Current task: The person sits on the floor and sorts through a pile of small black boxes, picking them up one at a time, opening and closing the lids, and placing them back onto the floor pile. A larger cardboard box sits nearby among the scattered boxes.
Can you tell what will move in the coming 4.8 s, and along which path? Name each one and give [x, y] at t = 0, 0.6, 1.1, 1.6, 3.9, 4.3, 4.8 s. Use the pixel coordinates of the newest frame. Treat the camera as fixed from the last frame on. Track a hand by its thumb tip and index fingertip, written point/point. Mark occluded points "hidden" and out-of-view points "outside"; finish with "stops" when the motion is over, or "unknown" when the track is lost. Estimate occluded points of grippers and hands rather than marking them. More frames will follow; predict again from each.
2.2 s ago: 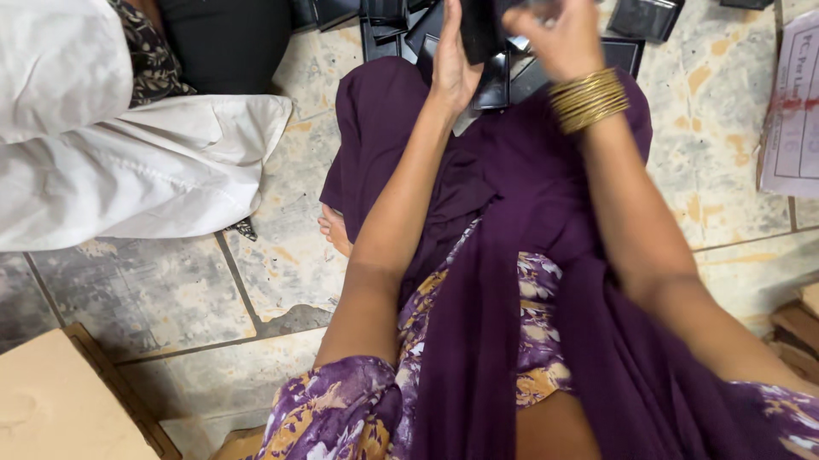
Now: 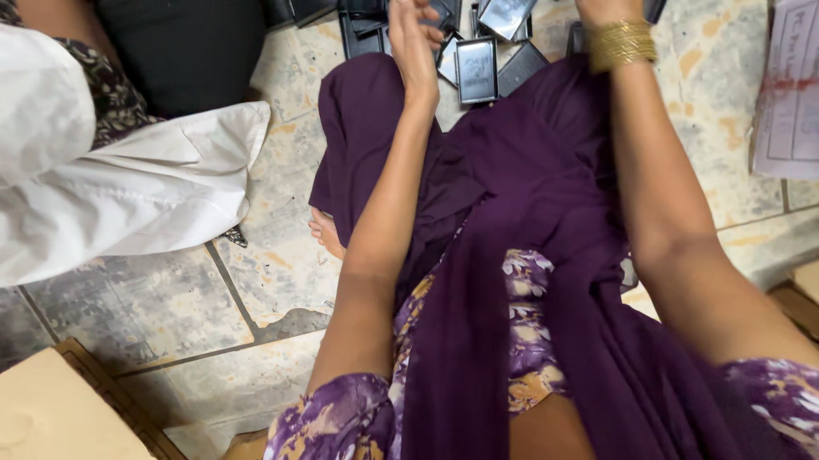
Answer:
black plastic box half: hidden hidden hidden hidden [555, 16] [604, 59] [600, 51]
black plastic box half: hidden hidden hidden hidden [499, 14] [507, 36] [512, 42]
left hand: outside [443, 1]/[457, 11] outside outside [522, 28]/[504, 8] [485, 6]/[528, 6] [488, 5]/outside

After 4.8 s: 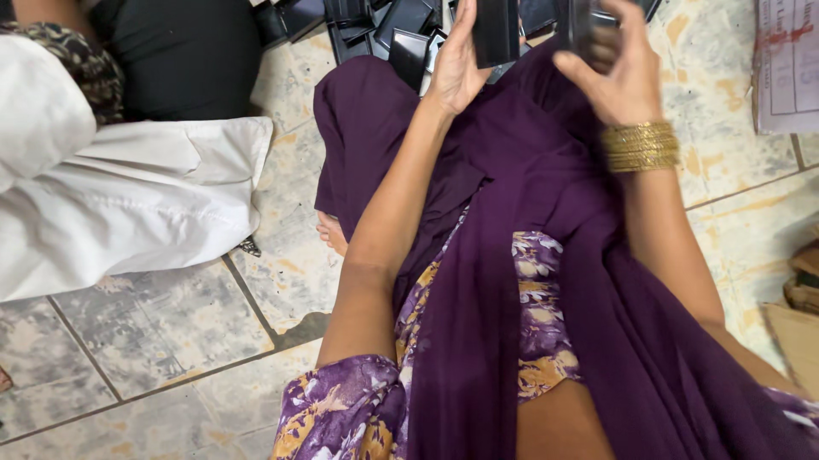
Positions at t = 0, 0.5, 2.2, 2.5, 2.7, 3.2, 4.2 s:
black plastic box half: [582, 28] [515, 33] hidden hidden hidden hidden hidden
black plastic box half: hidden hidden [478, 8] [454, 28] [422, 29] [442, 32] [458, 33]
left hand: outside [486, 11]/outside outside [415, 2]/outside [378, 14]/[411, 0] outside unknown
right hand: [559, 67]/[604, 7] [493, 62]/outside unknown

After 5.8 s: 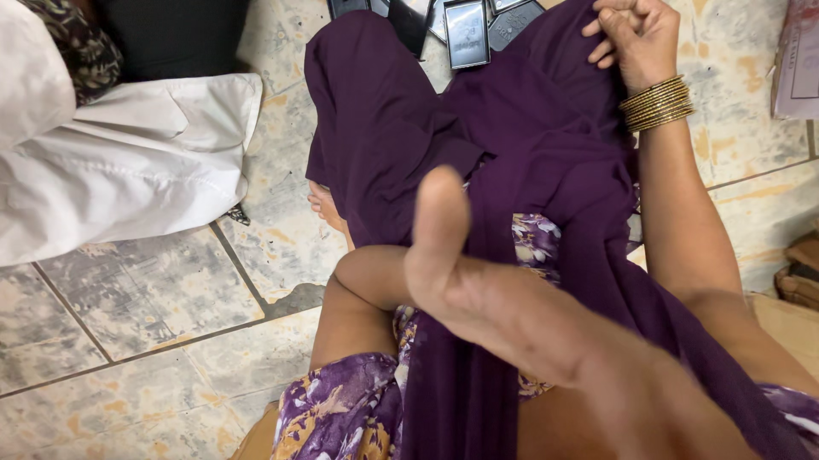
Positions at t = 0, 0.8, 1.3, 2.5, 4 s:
black plastic box half: hidden hidden hidden [584, 46] [510, 7]
black plastic box half: hidden hidden hidden outside [490, 9]
left hand: [490, 201]/[706, 390] outside outside outside outside

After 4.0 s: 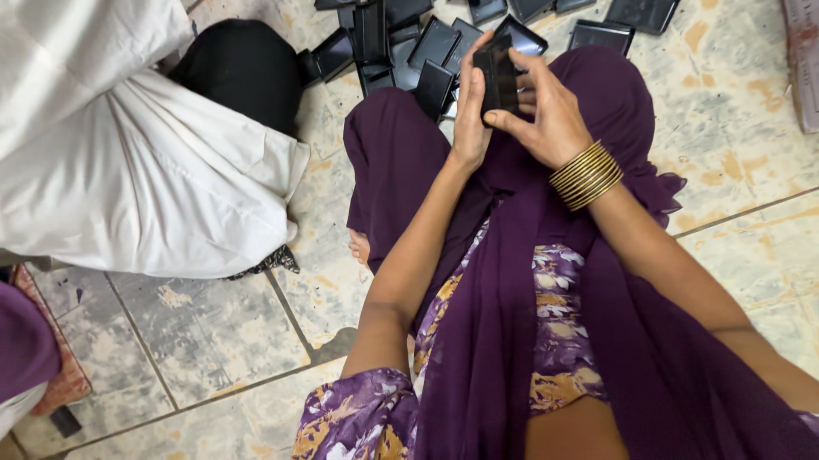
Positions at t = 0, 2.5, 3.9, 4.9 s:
small black plastic box: hidden [460, 80] [505, 78] [589, 82]
left hand: [471, 70]/[487, 34] [434, 48]/[457, 38] [480, 55]/[506, 32] [415, 57]/[451, 62]

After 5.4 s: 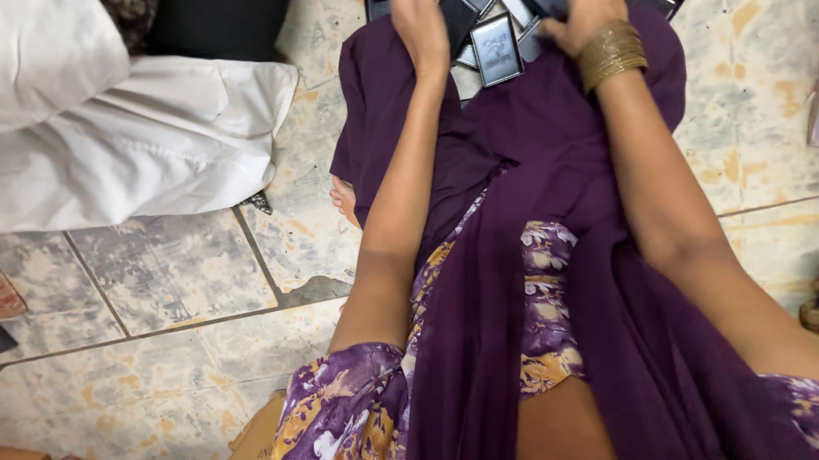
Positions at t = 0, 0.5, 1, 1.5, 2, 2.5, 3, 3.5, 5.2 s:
black plastic box half with embossed text: [495, 50] [499, 45] [548, 13] [501, 16] [513, 5] [515, 6] [511, 2] [511, 7] hidden
black plastic box half: hidden [620, 24] [651, 13] [523, 20] [533, 2] [528, 5] outside [521, 5] hidden

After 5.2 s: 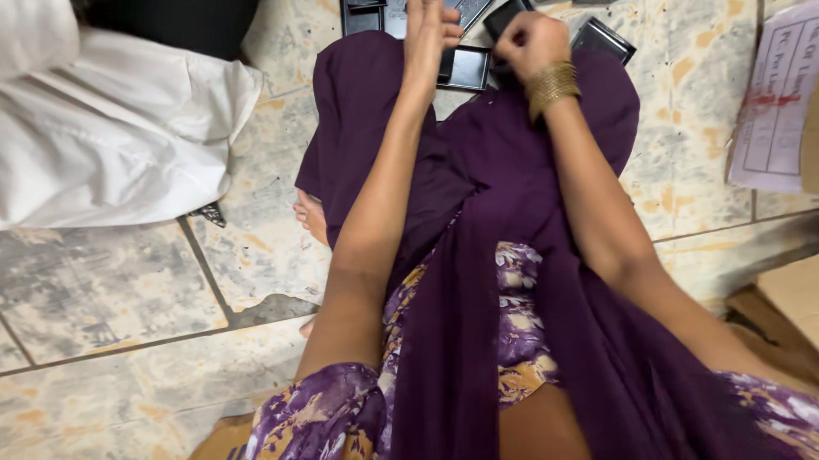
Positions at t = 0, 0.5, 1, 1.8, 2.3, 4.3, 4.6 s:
black plastic box half: [508, 18] hidden hidden [445, 12] [455, 22] hidden hidden
black plastic box half: hidden hidden [511, 13] [466, 11] [476, 20] hidden hidden
black plastic box half: hidden hidden hidden hidden hidden [510, 18] [595, 93]

